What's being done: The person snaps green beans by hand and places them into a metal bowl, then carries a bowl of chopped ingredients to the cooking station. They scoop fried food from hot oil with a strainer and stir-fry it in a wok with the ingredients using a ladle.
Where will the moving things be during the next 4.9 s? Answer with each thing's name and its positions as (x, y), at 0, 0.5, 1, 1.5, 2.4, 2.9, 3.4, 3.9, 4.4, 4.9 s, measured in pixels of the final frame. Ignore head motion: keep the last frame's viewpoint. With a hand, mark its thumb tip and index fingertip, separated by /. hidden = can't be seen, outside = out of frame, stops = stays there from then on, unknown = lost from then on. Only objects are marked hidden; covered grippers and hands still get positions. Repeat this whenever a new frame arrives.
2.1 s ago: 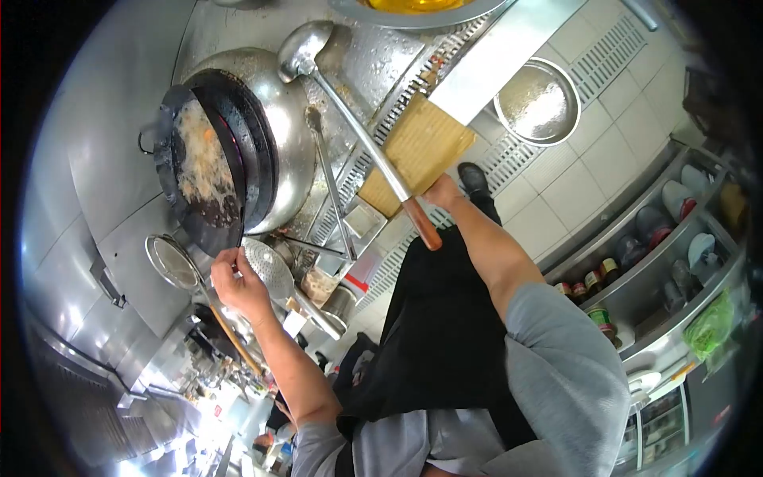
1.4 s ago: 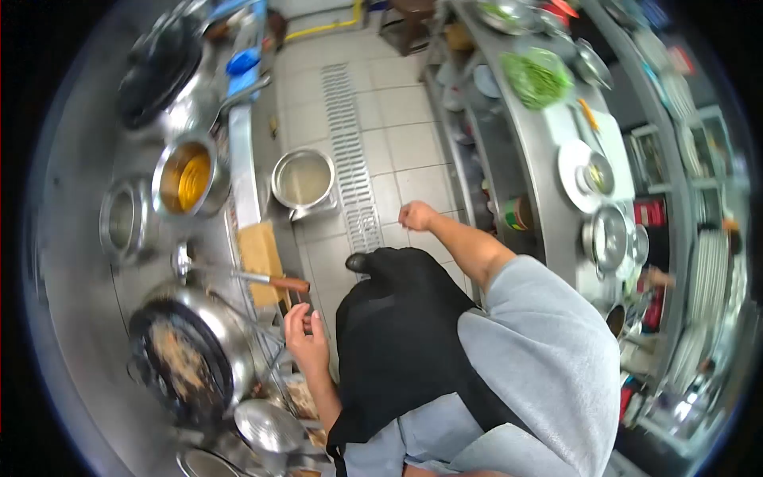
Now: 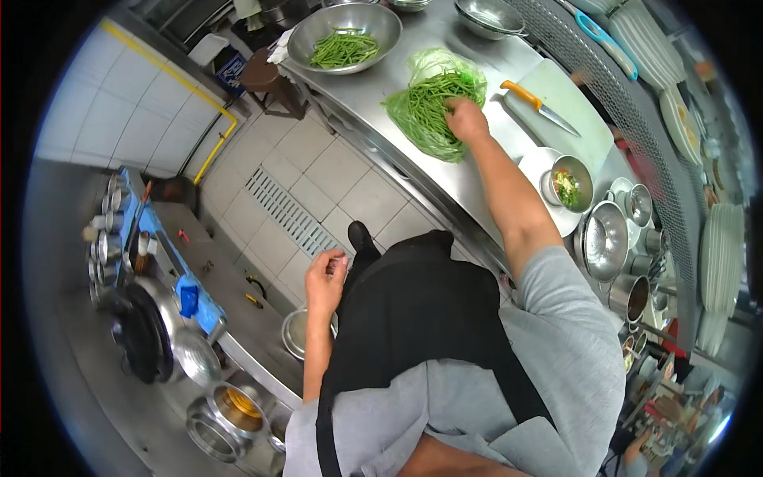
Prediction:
single green bean: hidden hidden (418, 112) (413, 76) (384, 41) hidden hidden hidden hidden hidden
small bunch of green beans: hidden hidden hidden hidden hidden hidden hidden (447, 101) (445, 67) (459, 87)
left hand: (343, 260)/(340, 254) (371, 107)/(372, 92) (409, 110)/(410, 108) (411, 66)/(411, 74) (380, 36)/(380, 38) (432, 113)/(444, 104) (438, 119)/(445, 112) (444, 102)/(444, 101) (447, 62)/(451, 65) (458, 87)/(464, 90)
right hand: (449, 112)/(448, 105) (430, 103)/(429, 100) (421, 114)/(422, 114) (442, 110)/(441, 106) (441, 90)/(436, 89) (457, 124)/(454, 124) (447, 141)/(456, 133) (454, 143)/(460, 142) (466, 107)/(468, 112) (464, 107)/(465, 108)

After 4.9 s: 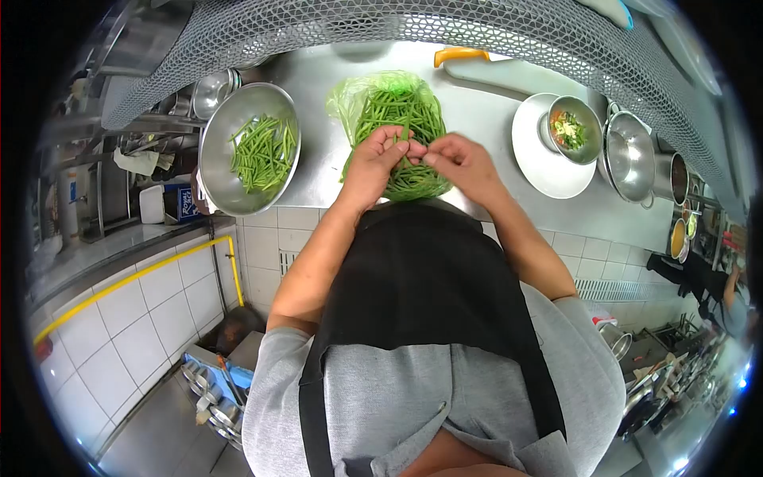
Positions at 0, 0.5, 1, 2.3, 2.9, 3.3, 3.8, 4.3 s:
small bunch of green beans: (404, 138) (407, 153) (397, 154) (405, 169) (387, 150) (383, 150) (358, 138) (366, 142)
left hand: (405, 143)/(412, 136) (412, 162)/(414, 142) (404, 160)/(404, 136) (408, 176)/(411, 152) (374, 136)/(381, 132) (372, 138)/(378, 133) (349, 129)/(353, 125) (350, 133)/(351, 128)
right hand: (427, 159)/(428, 154) (431, 156)/(420, 151) (441, 142)/(435, 141) (413, 167)/(415, 169) (418, 163)/(414, 161) (414, 167)/(408, 166) (427, 157)/(415, 156) (414, 154)/(409, 153)

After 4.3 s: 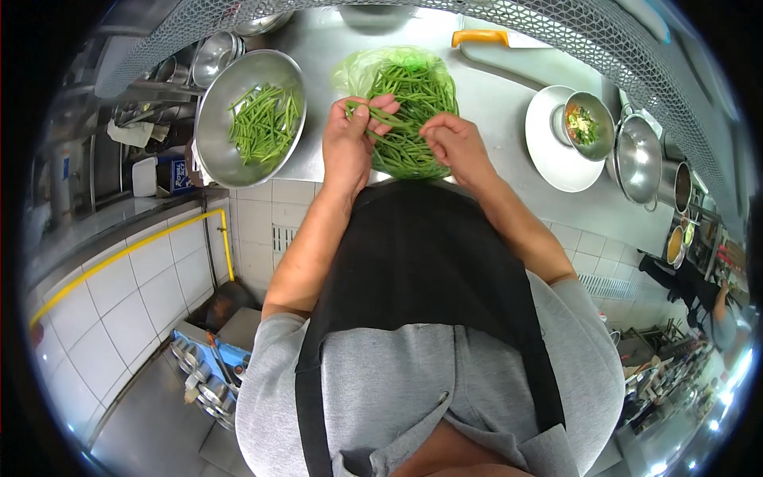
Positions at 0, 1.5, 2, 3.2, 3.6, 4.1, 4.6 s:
small bunch of green beans: hidden hidden hidden (397, 113) (407, 137) (405, 142) (403, 149)
left hand: (363, 105)/(365, 99) (405, 143)/(404, 123) (404, 146)/(400, 134) (403, 118)/(417, 118) (404, 137)/(415, 145) (410, 156)/(409, 159) (407, 155)/(399, 165)
right hand: (428, 132)/(422, 131) (447, 119)/(442, 118) (437, 125)/(432, 109) (425, 119)/(419, 92) (429, 138)/(428, 136) (431, 131)/(427, 128) (426, 131)/(421, 128)

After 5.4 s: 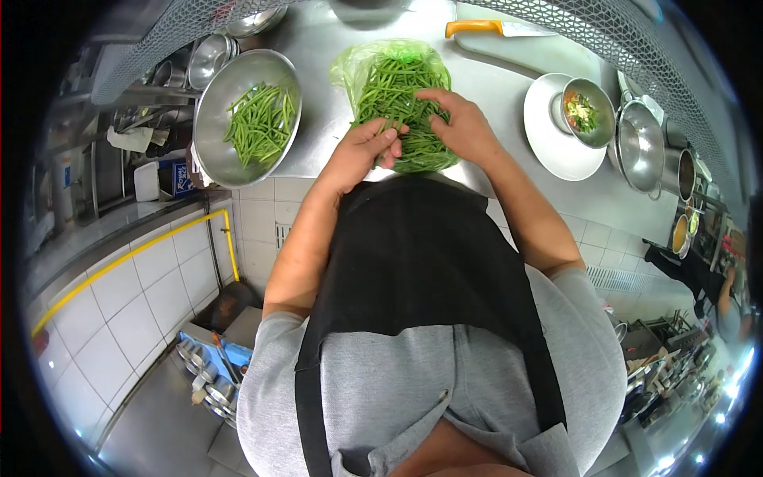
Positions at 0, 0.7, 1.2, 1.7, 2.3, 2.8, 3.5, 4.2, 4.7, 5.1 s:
small bunch of green beans: (389, 129) (379, 125) (368, 126) (377, 120) (377, 119) (363, 113) (267, 117) hidden hidden hidden
left hand: (396, 132)/(407, 134) (366, 108)/(377, 105) (363, 112)/(371, 108) (381, 111)/(384, 104) (386, 109)/(388, 104) (368, 105)/(369, 101) (261, 101)/(267, 98) (407, 110)/(400, 86) (401, 121)/(406, 106) (388, 116)/(383, 111)
right hand: (434, 108)/(426, 93) (414, 153)/(406, 149) (431, 128)/(428, 129) (399, 143)/(395, 141) (397, 136)/(395, 136) (408, 141)/(406, 136) (419, 125)/(415, 124) (423, 149)/(416, 134) (435, 150)/(426, 131) (437, 147)/(429, 130)

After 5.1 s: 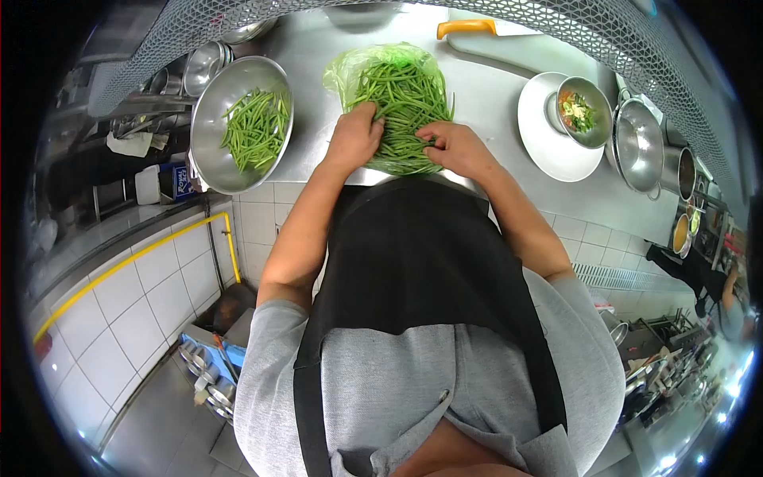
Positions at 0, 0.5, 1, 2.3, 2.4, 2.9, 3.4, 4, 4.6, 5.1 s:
small bunch of green beans: (377, 114) (340, 96) (387, 119) (400, 131) (399, 134) (387, 130) (391, 136) (397, 141) (390, 140) (370, 140)
left hand: (380, 121)/(374, 115) (331, 84)/(342, 77) (387, 109)/(395, 101) (407, 139)/(410, 147) (406, 141)/(409, 145) (400, 135)/(407, 123) (400, 143)/(398, 139) (404, 146)/(411, 154) (396, 145)/(388, 160) (379, 130)/(391, 127)
right hand: (429, 151)/(421, 134) (431, 142)/(426, 125) (408, 140)/(407, 131) (420, 132)/(420, 131) (422, 135)/(422, 135) (424, 132)/(419, 130) (412, 147)/(411, 146) (413, 132)/(407, 131) (402, 136)/(403, 133) (412, 120)/(410, 113)

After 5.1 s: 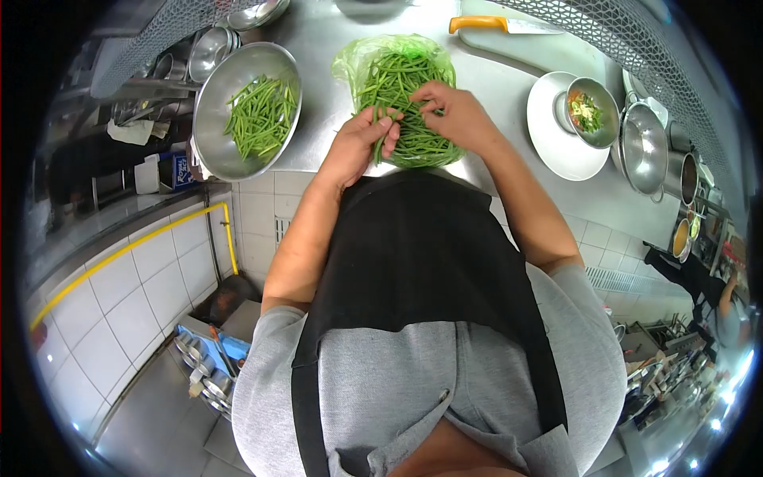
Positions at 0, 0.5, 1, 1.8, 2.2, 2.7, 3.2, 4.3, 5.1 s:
small bunch of green beans: (380, 129) (383, 122) (386, 119) (380, 113) (377, 112) (385, 114) (387, 113) (240, 110) hidden
left hand: (390, 119)/(403, 117) (386, 112)/(392, 113) (376, 106)/(384, 103) (373, 100)/(375, 97) (373, 102)/(377, 99) (377, 103)/(384, 102) (385, 104)/(388, 102) (235, 103)/(234, 98) (355, 156)/(354, 150)
right hand: (423, 110)/(421, 104) (420, 121)/(409, 104) (414, 138)/(411, 132) (416, 129)/(412, 127) (429, 115)/(423, 114) (406, 126)/(403, 121) (408, 120)/(405, 119) (421, 113)/(417, 101) (404, 138)/(411, 128)

